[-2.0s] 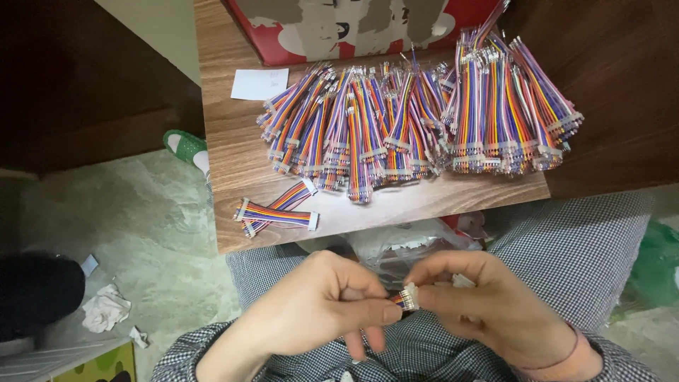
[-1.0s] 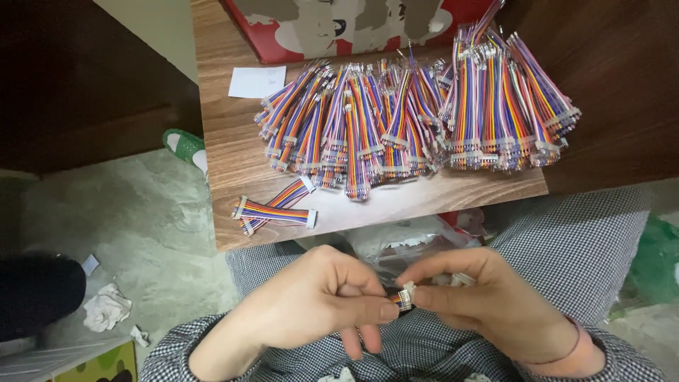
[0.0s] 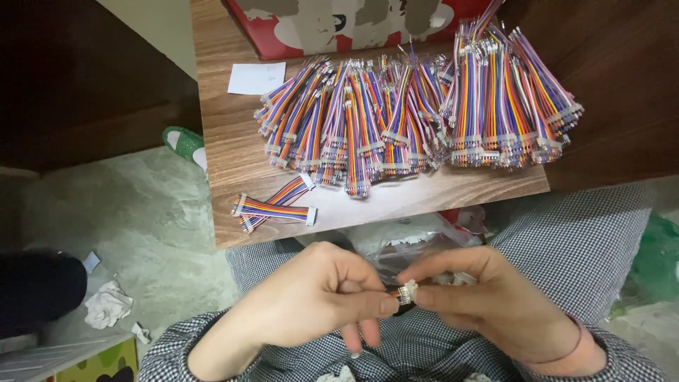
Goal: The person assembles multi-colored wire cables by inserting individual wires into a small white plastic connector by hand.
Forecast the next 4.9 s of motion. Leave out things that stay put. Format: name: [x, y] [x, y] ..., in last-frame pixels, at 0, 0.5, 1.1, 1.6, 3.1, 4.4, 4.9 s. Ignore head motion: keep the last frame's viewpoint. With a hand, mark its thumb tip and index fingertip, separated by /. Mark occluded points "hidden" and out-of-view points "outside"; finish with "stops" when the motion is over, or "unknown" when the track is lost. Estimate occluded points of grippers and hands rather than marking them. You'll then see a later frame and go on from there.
multi-colored ribbon cable: [389, 296] [388, 294] [388, 279] [388, 282] [280, 219] [277, 204] [277, 204]
multi-colored ribbon cable: hidden hidden hidden hidden hidden [374, 217] [379, 284]
handful of small white connectors: [462, 279] [460, 278] [453, 276] [449, 272] [449, 278] [428, 264] [436, 276]
small white plastic connector: [410, 291] [407, 292] [404, 273] [402, 269] [312, 216] [311, 184] [311, 184]
left hand: [390, 307]/[377, 329] [388, 310]/[380, 325] [393, 293]/[392, 307] [386, 296]/[380, 316] [299, 229]/[299, 214] [381, 256]/[400, 236] [394, 263]/[412, 248]
right hand: [422, 296]/[405, 278] [419, 295]/[403, 279] [410, 282]/[401, 274] [407, 280]/[394, 265] [438, 223]/[411, 237] [390, 266]/[385, 275] [439, 242]/[410, 250]

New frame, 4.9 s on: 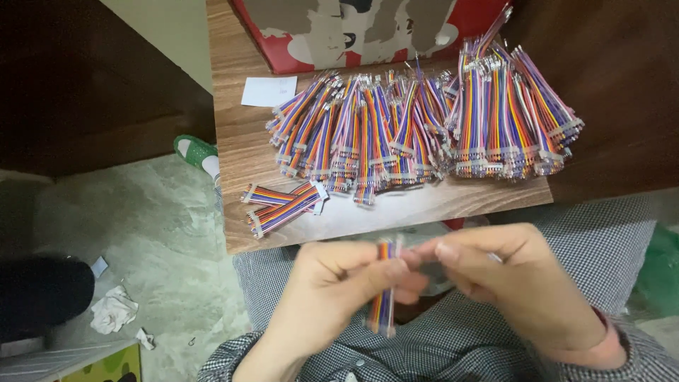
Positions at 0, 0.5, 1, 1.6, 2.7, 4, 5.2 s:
multi-colored ribbon cable: [385, 289] [383, 308] [386, 302] [394, 295] stops
handful of small white connectors: [441, 282] [449, 293] [458, 304] hidden [475, 280] [462, 290] [458, 294]
small white plastic connector: hidden hidden hidden hidden [427, 285] [418, 299] [415, 301]
left hand: [401, 268]/[418, 254] [408, 283]/[417, 288] [416, 312]/[428, 317] [407, 306]/[418, 307] [415, 314]/[423, 322] [399, 316]/[396, 335] [397, 312]/[391, 326]
right hand: [444, 249]/[416, 256] [423, 258]/[400, 263] [428, 268]/[403, 265] [420, 305]/[399, 277] [445, 282]/[442, 267] [433, 301]/[412, 286] [424, 308]/[410, 293]

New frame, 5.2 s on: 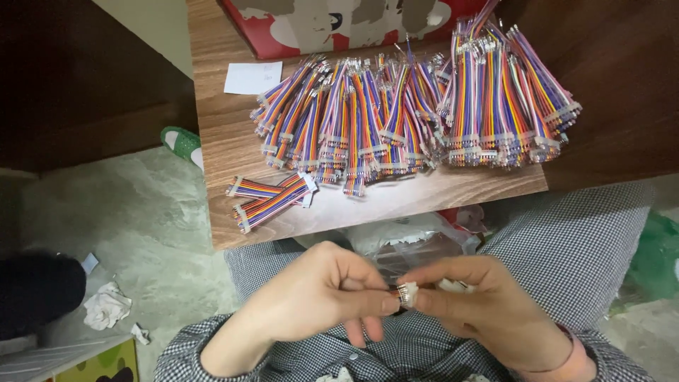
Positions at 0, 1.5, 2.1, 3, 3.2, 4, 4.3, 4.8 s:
multi-colored ribbon cable: [388, 294] [384, 286] [387, 286] [384, 278] [384, 282] [282, 187] stops
handful of small white connectors: [454, 285] [451, 283] [455, 277] [446, 279] [447, 281] hidden hidden [436, 256]
small white plastic connector: [410, 294] [406, 289] [409, 281] [402, 277] [402, 282] [311, 188] [311, 186] [311, 183]
left hand: [391, 307]/[385, 320] [388, 293]/[380, 313] [383, 296]/[376, 320] [378, 290]/[375, 308] [379, 293]/[379, 314] [298, 204]/[295, 188] [338, 173]/[328, 151] [380, 160]/[342, 154]
right hand: [419, 300]/[404, 286] [415, 296]/[403, 282] [418, 287]/[405, 273] [407, 286]/[395, 273] [408, 289]/[395, 276] [419, 247]/[403, 251] [416, 244]/[396, 249] [428, 217]/[384, 209]

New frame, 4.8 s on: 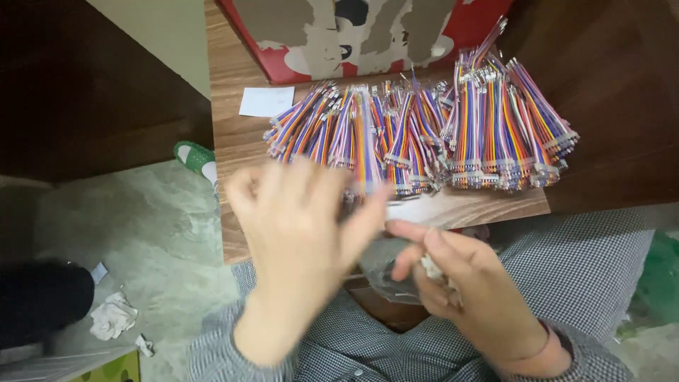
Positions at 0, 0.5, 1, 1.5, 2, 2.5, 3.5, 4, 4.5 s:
multi-colored ribbon cable: [366, 149] [394, 253] [396, 310] [392, 290] [394, 303] [400, 324] [397, 315] stops
handful of small white connectors: [438, 274] [449, 283] [452, 293] [454, 302] [457, 312] [452, 296] [464, 300] stops
small white plastic connector: hidden hidden hidden hidden [425, 267] [424, 282] [420, 312] stops
left hand: [386, 183]/[350, 177] [408, 276]/[430, 256] [407, 290]/[429, 286] [411, 294]/[423, 299] [410, 309]/[425, 309] [414, 339]/[423, 349] [402, 328]/[398, 345] [399, 328]/[393, 344] [399, 329]/[393, 343]
right hand: [431, 236]/[388, 227] [410, 284]/[399, 284] [449, 264]/[423, 264] [443, 263]/[410, 266] [434, 272]/[400, 257] [415, 297]/[396, 279] [432, 316]/[415, 306] [432, 312]/[415, 300] [430, 318]/[418, 308]

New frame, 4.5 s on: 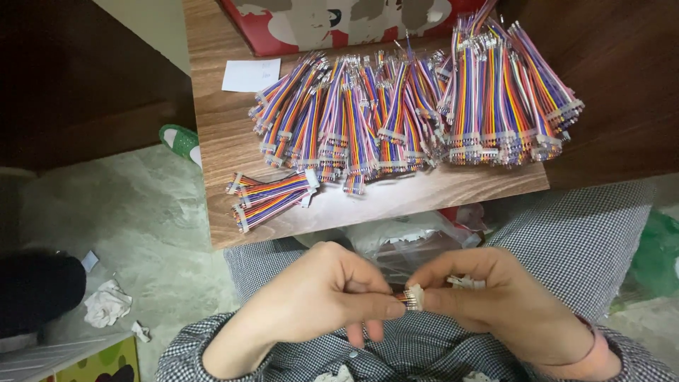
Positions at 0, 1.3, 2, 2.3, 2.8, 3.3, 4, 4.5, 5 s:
handful of small white connectors: [465, 281] [456, 279] [453, 280] [456, 283] [460, 286] [471, 320] [468, 318] [467, 318] hidden
small white plastic connector: [416, 297] [413, 289] [410, 287] [410, 291] [425, 302] [430, 308] [428, 304] stops
left hand: [396, 312]/[389, 326] [398, 303]/[388, 326] [394, 299]/[387, 320] [394, 305]/[386, 322] [398, 298]/[399, 313] [399, 304]/[406, 308] [398, 301]/[406, 305] [399, 302]/[409, 304] [397, 295]/[402, 300]
right hand: [428, 300]/[415, 290] [427, 291]/[410, 280] [423, 287]/[406, 277] [424, 292]/[407, 280] [431, 297]/[414, 285] [434, 292]/[416, 290] [432, 286]/[416, 290] [432, 288]/[414, 287] [428, 280]/[418, 288]

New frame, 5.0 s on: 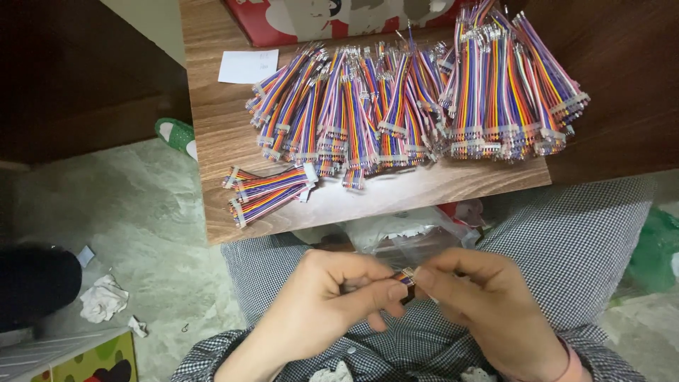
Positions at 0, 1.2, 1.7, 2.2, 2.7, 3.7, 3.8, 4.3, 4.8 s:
multi-colored ribbon cable: [393, 281] [394, 289] [394, 291] [393, 285] [392, 288] [394, 281] [394, 284] [393, 277] [299, 220]
handful of small white connectors: hidden [458, 279] [459, 278] [458, 278] [459, 281] [457, 277] [459, 278] [455, 279] [473, 263]
small white plastic connector: [432, 297] [418, 287] [419, 287] [417, 286] [416, 290] [412, 275] [413, 279] [410, 275] [379, 245]
left hand: [398, 293]/[402, 297] [398, 305]/[399, 318] [399, 305]/[397, 321] [395, 301]/[392, 317] [396, 296]/[393, 315] [401, 301]/[397, 313] [391, 295]/[390, 314] [383, 283]/[376, 305] [332, 234]/[334, 223]
right hand: [428, 277]/[419, 285] [430, 293]/[408, 276] [430, 291]/[410, 274] [430, 289]/[410, 273] [429, 295]/[411, 281] [420, 284]/[409, 269] [422, 284]/[411, 274] [414, 287]/[405, 269] [436, 252]/[422, 237]

